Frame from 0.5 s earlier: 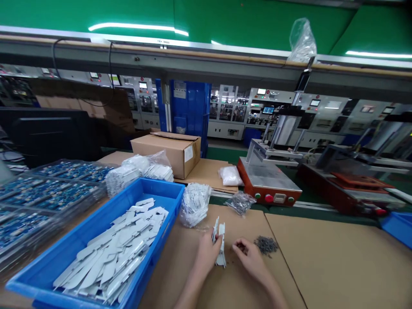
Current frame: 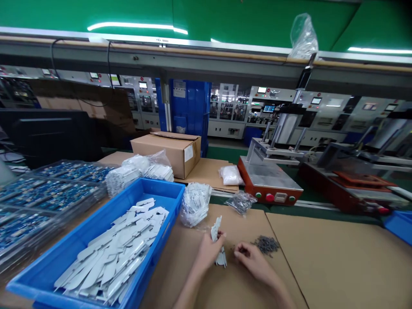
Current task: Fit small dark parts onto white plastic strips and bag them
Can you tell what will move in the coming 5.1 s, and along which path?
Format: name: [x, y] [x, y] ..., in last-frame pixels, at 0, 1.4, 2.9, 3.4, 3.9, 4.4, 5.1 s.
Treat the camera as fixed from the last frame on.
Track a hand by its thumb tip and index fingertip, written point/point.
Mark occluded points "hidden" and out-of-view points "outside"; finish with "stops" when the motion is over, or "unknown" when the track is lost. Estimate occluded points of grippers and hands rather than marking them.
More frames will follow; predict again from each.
white plastic strip: [216, 229] [229, 241] [227, 241] hidden hidden hidden hidden
white plastic strip: hidden [213, 236] [213, 236] [213, 230] [219, 235] [226, 244] [228, 244]
left hand: [225, 234]/[222, 236] [231, 237]/[234, 241] [229, 237]/[231, 245] [219, 233]/[218, 236] [230, 240]/[229, 241] [227, 235]/[237, 251] [228, 236]/[236, 256]
right hand: [235, 253]/[236, 257] [238, 238]/[236, 243] [233, 244]/[234, 249] [235, 246]/[234, 247] [234, 241]/[232, 240] [233, 242]/[230, 244] [233, 240]/[233, 241]

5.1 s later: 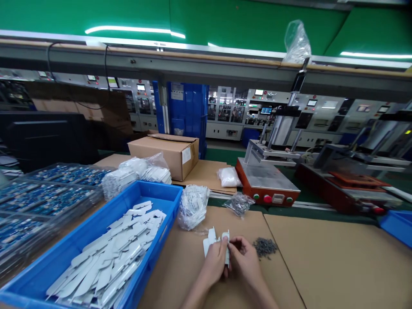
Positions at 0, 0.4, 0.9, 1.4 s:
small stack of white plastic strips: [219, 259] [219, 259] [219, 259] [221, 243]
left hand: [226, 239]/[234, 259] [221, 235]/[227, 255] [213, 233]/[213, 244] [216, 236]/[211, 229]
right hand: [231, 243]/[231, 244] [229, 248]/[227, 252] [230, 246]/[227, 243] [224, 250]/[221, 237]

